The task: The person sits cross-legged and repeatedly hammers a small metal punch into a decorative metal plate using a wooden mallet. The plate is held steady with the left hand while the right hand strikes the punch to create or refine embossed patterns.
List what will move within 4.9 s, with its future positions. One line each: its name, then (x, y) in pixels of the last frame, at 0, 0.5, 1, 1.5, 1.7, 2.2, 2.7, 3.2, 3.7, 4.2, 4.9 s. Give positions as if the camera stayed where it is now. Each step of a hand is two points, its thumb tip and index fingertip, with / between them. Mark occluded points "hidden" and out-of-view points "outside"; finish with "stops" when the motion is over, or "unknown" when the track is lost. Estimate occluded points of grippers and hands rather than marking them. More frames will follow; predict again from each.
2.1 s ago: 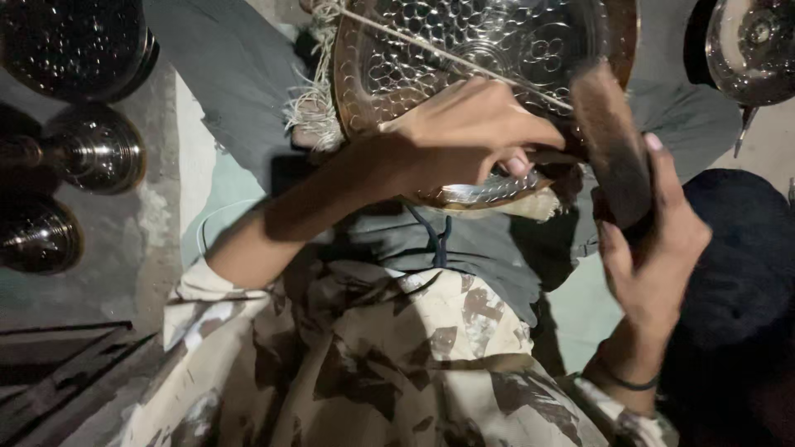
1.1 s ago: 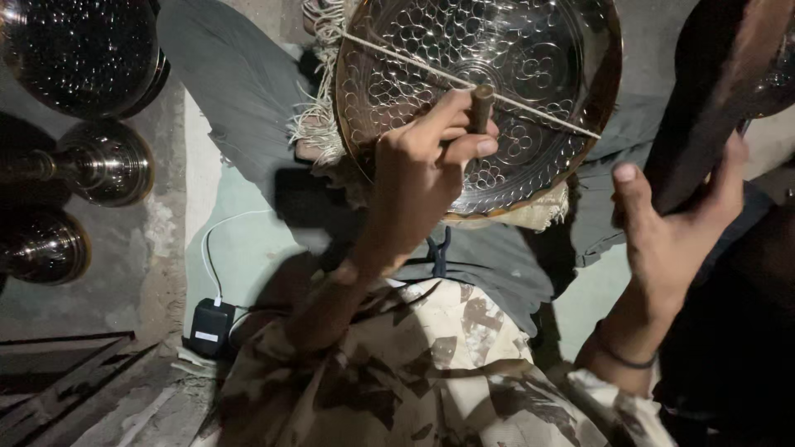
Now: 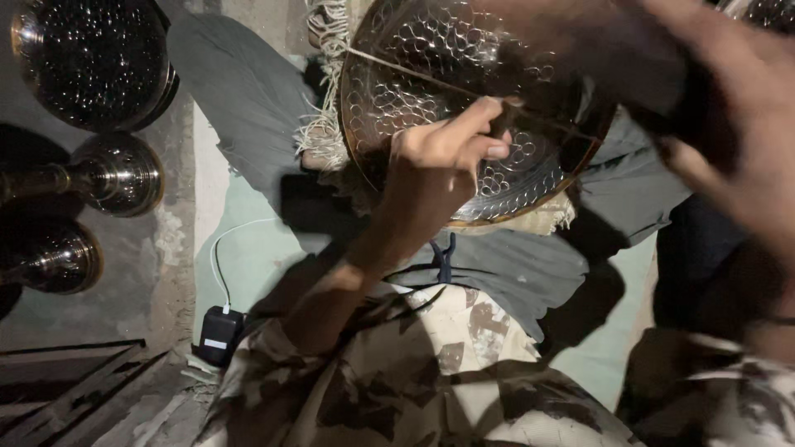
wooden mallet block: (615, 56) (755, 77) (687, 110) (703, 159) (638, 146) (718, 147) (668, 110) (684, 76) (752, 69) (508, 78) (539, 74)
small metal punch: (503, 119) (511, 119) (548, 144) (554, 160) (551, 144) (565, 155) (551, 142) (478, 105) (464, 107) (473, 120) (492, 119)
left hand: (489, 133)/(503, 110) (492, 140)/(497, 136) (517, 158)/(550, 129) (525, 171)/(556, 136) (537, 150)/(572, 120) (536, 165)/(581, 133) (519, 155)/(548, 129) (470, 117)/(480, 109) (479, 125)/(475, 127) (481, 125)/(479, 126) (481, 125)/(489, 109)
right hand: (658, 136)/(631, 28) (676, 140)/(700, 53) (629, 168)/(719, 53) (623, 217)/(640, 127) (611, 217)/(663, 152) (640, 215)/(752, 191) (641, 199)/(654, 101) (652, 161)/(691, 48) (637, 147)/(679, 40) (616, 131)/(610, 37) (631, 122)/(587, 16)

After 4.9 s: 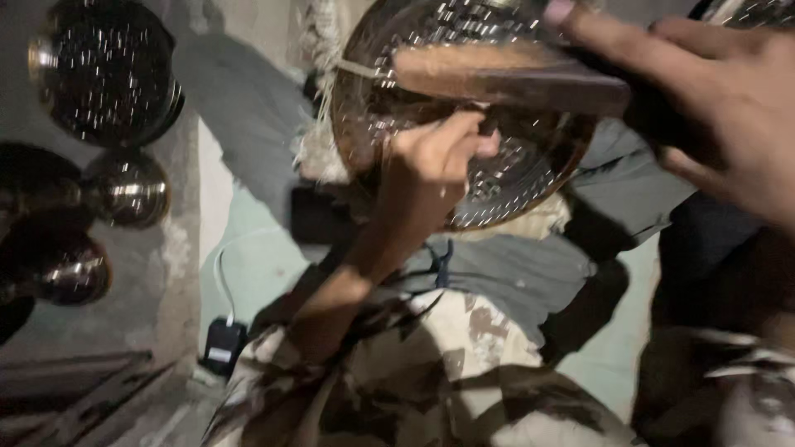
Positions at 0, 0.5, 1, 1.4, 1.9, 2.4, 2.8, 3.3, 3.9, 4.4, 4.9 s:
wooden mallet block: (528, 81) (598, 81) (722, 148) (708, 161) (721, 187) (713, 197) (708, 162) (630, 45) (547, 41) (497, 29) (474, 65)
small metal punch: (486, 125) (533, 138) (504, 98) (558, 160) (557, 170) (558, 169) (552, 152) (483, 117) (443, 116) (443, 119) (466, 115)
left hand: (475, 131)/(482, 116) (489, 138)/(528, 118) (519, 131)/(534, 91) (534, 161)/(588, 130) (522, 162)/(581, 146) (568, 149)/(579, 154) (522, 134)/(570, 126) (473, 135)/(472, 137) (458, 125)/(455, 121) (460, 124)/(452, 123) (465, 122)/(467, 111)
right hand: (622, 124)/(571, 23) (638, 184)/(627, 82) (621, 208)/(689, 177) (607, 210)/(684, 189) (620, 212)/(736, 206) (611, 220)/(705, 207) (624, 202)/(743, 157) (642, 157)/(629, 23) (583, 119)/outside (590, 59)/(538, 20) (594, 92)/(533, 19)

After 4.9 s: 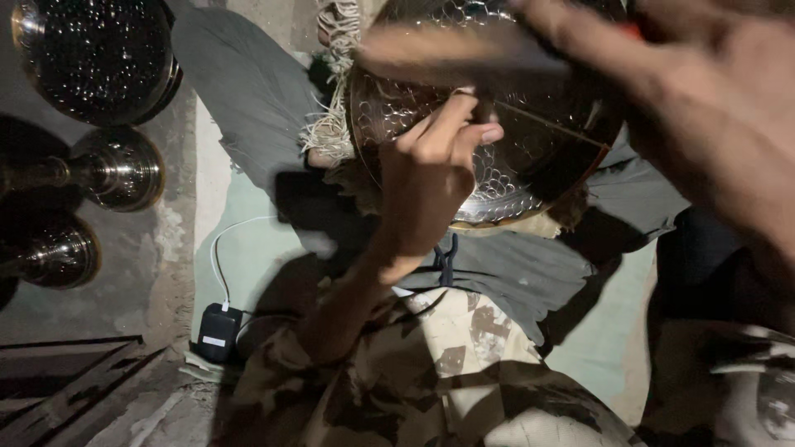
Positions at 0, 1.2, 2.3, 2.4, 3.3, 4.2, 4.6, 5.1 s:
wooden mallet block: (497, 56) (720, 137) (685, 193) (628, 168) (596, 40) (721, 210) (615, 206) (634, 264)
small metal punch: (482, 108) (562, 132) (565, 152) (560, 143) (471, 106) (548, 122) (558, 181) (546, 191)
left hand: (481, 116)/(484, 104) (530, 127)/(586, 106) (525, 136)/(579, 125) (517, 124)/(583, 118) (463, 121)/(465, 90) (530, 141)/(563, 117) (541, 176)/(589, 176) (521, 177)/(557, 186)
right hand: (620, 91)/(565, 10) (631, 185)/(737, 132) (617, 224)/(734, 198) (611, 228)/(699, 173) (609, 98)/outside (644, 211)/(730, 190) (566, 240)/(622, 214) (559, 262)/(638, 267)

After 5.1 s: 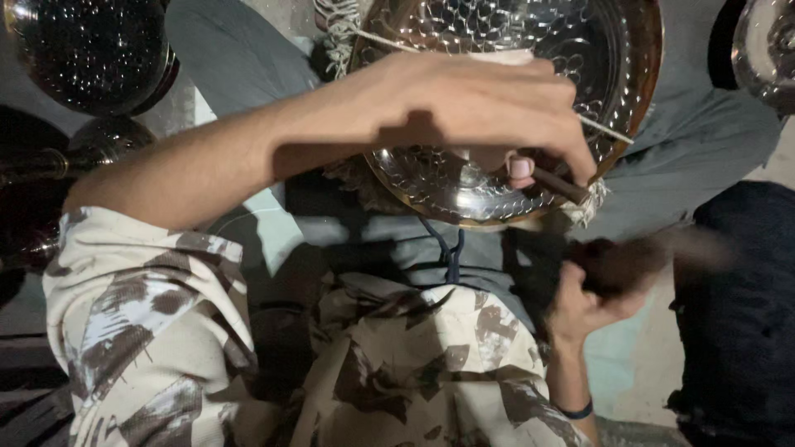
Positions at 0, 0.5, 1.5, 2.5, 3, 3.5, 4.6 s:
wooden mallet block: (648, 261) (602, 213) (587, 102) (757, 147) (710, 205) (627, 210) (689, 232)
small metal punch: (558, 185) (554, 176) (521, 116) (472, 78) (554, 149) (554, 159) (544, 162)
left hand: (531, 171)/(569, 180) (549, 168)/(580, 163) (504, 117)/(527, 98) (507, 99)/(512, 75) (527, 167)/(574, 128) (533, 160)/(555, 145) (539, 159)/(587, 134)
right hand: (568, 258)/(652, 265) (575, 253)/(653, 228) (637, 174)/(671, 78) (660, 178)/outside (633, 205)/(717, 206) (593, 258)/(675, 243) (586, 247)/(686, 245)

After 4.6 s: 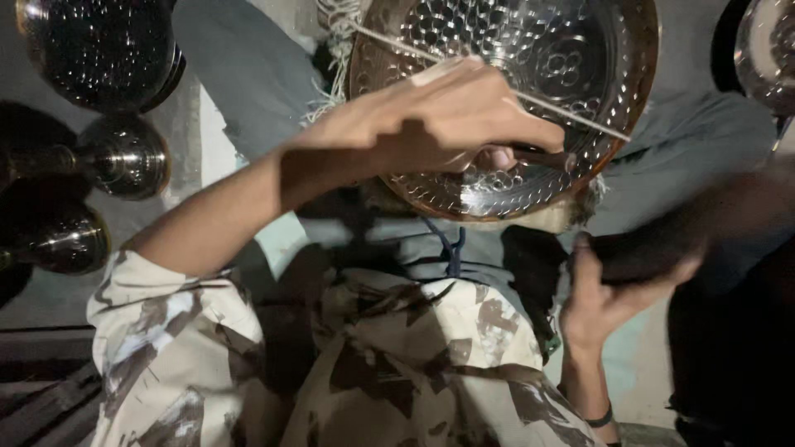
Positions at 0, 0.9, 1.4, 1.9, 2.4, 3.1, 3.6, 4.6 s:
wooden mallet block: (689, 230) (569, 44) (628, 45) (736, 156) (642, 129) (700, 186) (712, 57) (748, 75)
small metal punch: (544, 158) (488, 98) (450, 106) (539, 109) (547, 125) (540, 150) (511, 106) (508, 106)
left hand: (539, 155)/(586, 130) (473, 118)/(481, 102) (453, 132)/(444, 101) (513, 147)/(534, 92) (535, 125)/(570, 100) (519, 139)/(563, 121) (489, 122)/(503, 100) (497, 121)/(507, 110)
right hand: (586, 245)/(685, 242) (630, 115)/(654, 21) (603, 135)/(602, 44) (637, 205)/(758, 164) (635, 216)/(717, 169) (611, 225)/(722, 182) (622, 152)/(626, 44) (672, 173)/(764, 66)

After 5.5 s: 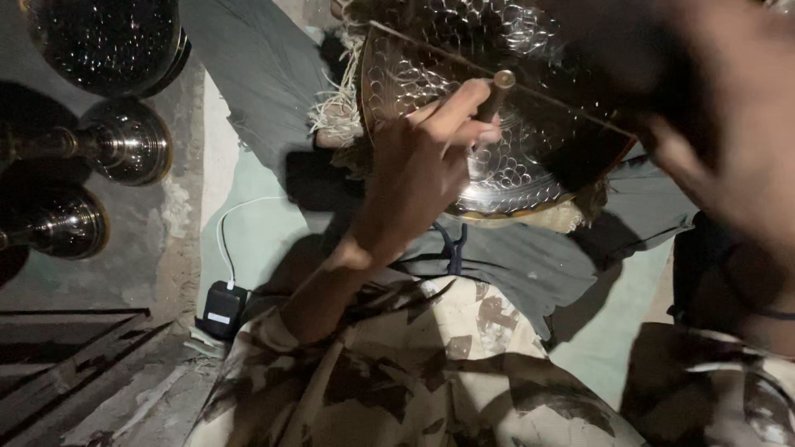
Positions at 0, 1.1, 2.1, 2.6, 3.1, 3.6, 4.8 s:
wooden mallet block: (634, 50) (727, 154) (736, 160) (696, 79) (517, 55) (752, 118) (574, 229)
small metal punch: (493, 99) (539, 123) (533, 104) (528, 102) (473, 97) (499, 93) (530, 186)
left hand: (476, 126)/(483, 86) (509, 131)/(534, 111) (484, 105)/(531, 82) (487, 95)/(524, 87) (459, 125)/(469, 82) (481, 105)/(498, 90) (505, 171)/(515, 166)
right hand: (655, 132)/(595, 28) (655, 224)/(685, 129) (649, 196)/(755, 189) (673, 173)/(666, 63) (644, 127)/(581, 21) (651, 176)/(708, 96) (545, 270)/(614, 239)

